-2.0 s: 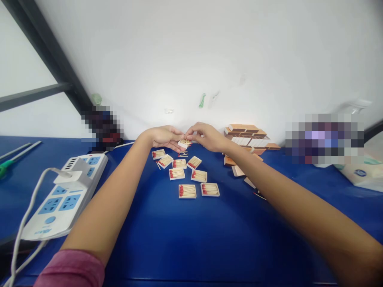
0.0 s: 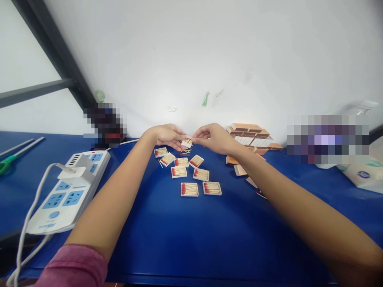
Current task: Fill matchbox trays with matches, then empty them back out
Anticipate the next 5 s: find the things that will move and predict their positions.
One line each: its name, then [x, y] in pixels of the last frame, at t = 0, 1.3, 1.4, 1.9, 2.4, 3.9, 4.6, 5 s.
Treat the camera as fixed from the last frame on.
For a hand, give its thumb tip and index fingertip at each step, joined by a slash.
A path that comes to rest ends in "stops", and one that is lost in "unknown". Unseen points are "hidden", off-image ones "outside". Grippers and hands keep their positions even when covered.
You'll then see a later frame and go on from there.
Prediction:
white matchbox tray: [187, 142] [186, 141] [186, 142] [189, 142] [190, 142] [183, 135] stops
left hand: [190, 141]/[191, 142] [191, 141]/[191, 141] [192, 140]/[191, 141] [192, 140]/[190, 138] [193, 140]/[191, 141] [184, 132]/[186, 133] stops
right hand: [191, 141]/[194, 142] [187, 142]/[188, 141] [187, 143]/[187, 143] [192, 125]/[194, 130] [192, 141]/[198, 145] [192, 153]/[191, 154] [192, 145]/[187, 144] [181, 149]/[187, 149]

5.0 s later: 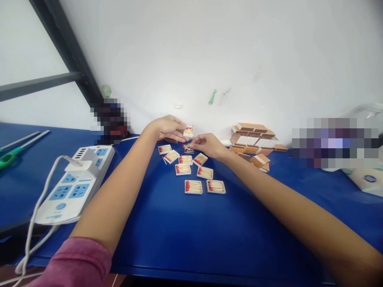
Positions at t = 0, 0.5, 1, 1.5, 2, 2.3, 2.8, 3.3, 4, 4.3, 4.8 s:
white matchbox tray: [188, 132] [188, 132] [187, 130] [188, 130] [189, 133] [192, 136] [193, 136] [191, 133] [190, 140] [189, 139] [187, 140]
bunch of red-tipped matches: [189, 148] [189, 149] [187, 149] [187, 146] [190, 131] [192, 135] [193, 136] [191, 133] [190, 141] [187, 146] [187, 146]
left hand: [191, 129]/[190, 129] [192, 130]/[190, 131] [191, 128]/[189, 129] [191, 128]/[190, 129] [193, 130]/[191, 130] [198, 133]/[192, 133] [197, 134]/[193, 133] [194, 131]/[191, 128] [186, 149]/[188, 134] [187, 149]/[187, 140] [184, 149]/[187, 140]
right hand: [186, 146]/[191, 147] [190, 146]/[189, 143] [188, 150]/[189, 149] [184, 148]/[184, 147] [193, 129]/[192, 131] [195, 131]/[194, 130] [198, 132]/[192, 131] [195, 133]/[195, 140] [193, 138]/[194, 141] [192, 140]/[191, 141] [189, 142]/[188, 140]

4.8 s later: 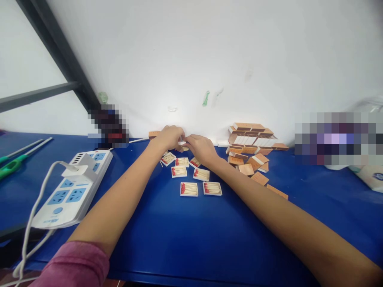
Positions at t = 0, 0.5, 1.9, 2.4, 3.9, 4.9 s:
white matchbox tray: [183, 143] [182, 144] [198, 142] [198, 141] [203, 140] [203, 140]
white matchbox tray: [196, 162] [196, 162] [196, 162] [196, 162] [196, 162] [185, 144]
left hand: [181, 152]/[184, 142] [182, 155]/[186, 144] [184, 155]/[181, 147] [183, 155]/[182, 147] [191, 147]/[193, 141] [184, 141]/[185, 140]
right hand: [185, 145]/[185, 143] [187, 145]/[185, 143] [203, 138]/[204, 139] [202, 143]/[202, 145] [207, 160]/[194, 155] [188, 147]/[189, 142]

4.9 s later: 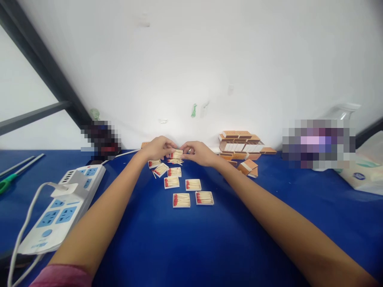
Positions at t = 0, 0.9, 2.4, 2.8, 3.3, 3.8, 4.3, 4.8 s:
white matchbox tray: [178, 154] [189, 153] [189, 148] [188, 145] [184, 145] [183, 149] stops
left hand: [176, 151]/[178, 150] [186, 157]/[188, 153] [187, 151]/[188, 145] [189, 149]/[191, 141] [184, 152]/[187, 143] [182, 153]/[182, 151] [181, 152]/[183, 151] [181, 152]/[180, 148]
right hand: [181, 157]/[181, 152] [194, 157]/[195, 156] [196, 151]/[195, 148] [193, 142]/[195, 143] [194, 138]/[196, 142] [197, 139]/[197, 142] [196, 140]/[196, 142] [199, 159]/[199, 159]

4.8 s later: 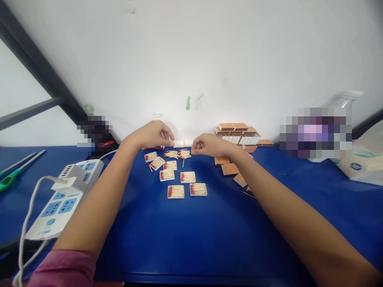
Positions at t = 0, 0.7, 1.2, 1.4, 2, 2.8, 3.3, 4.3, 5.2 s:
white matchbox tray: [170, 165] [170, 165] [170, 165] [170, 165] [170, 165] [171, 167] [174, 166] [182, 152] [183, 146]
left hand: [174, 146]/[174, 142] [175, 160]/[174, 159] [175, 157]/[172, 156] [174, 160]/[172, 158] [162, 165]/[163, 162] [164, 167]/[162, 163] [165, 168]/[163, 161] [179, 161]/[177, 155] [181, 153]/[180, 146]
right hand: [193, 152]/[193, 153] [186, 161]/[189, 162] [188, 163]/[189, 165] [187, 158]/[187, 159] [177, 162]/[183, 167] [177, 165]/[182, 167] [180, 164]/[187, 168] [186, 151]/[185, 145] [187, 142]/[187, 146]

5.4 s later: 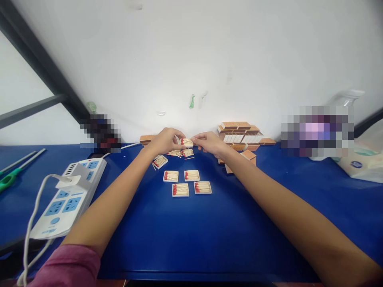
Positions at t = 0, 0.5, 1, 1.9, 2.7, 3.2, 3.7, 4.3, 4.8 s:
white matchbox tray: [187, 143] [187, 144] [186, 142] [185, 142] [174, 138] [169, 141] stops
left hand: [186, 149]/[185, 141] [182, 142]/[184, 142] [181, 144]/[182, 143] [180, 145]/[181, 141] [172, 135]/[173, 135] [169, 138]/[169, 141] [171, 148]/[169, 143] [168, 145]/[166, 142] [165, 145]/[166, 140]

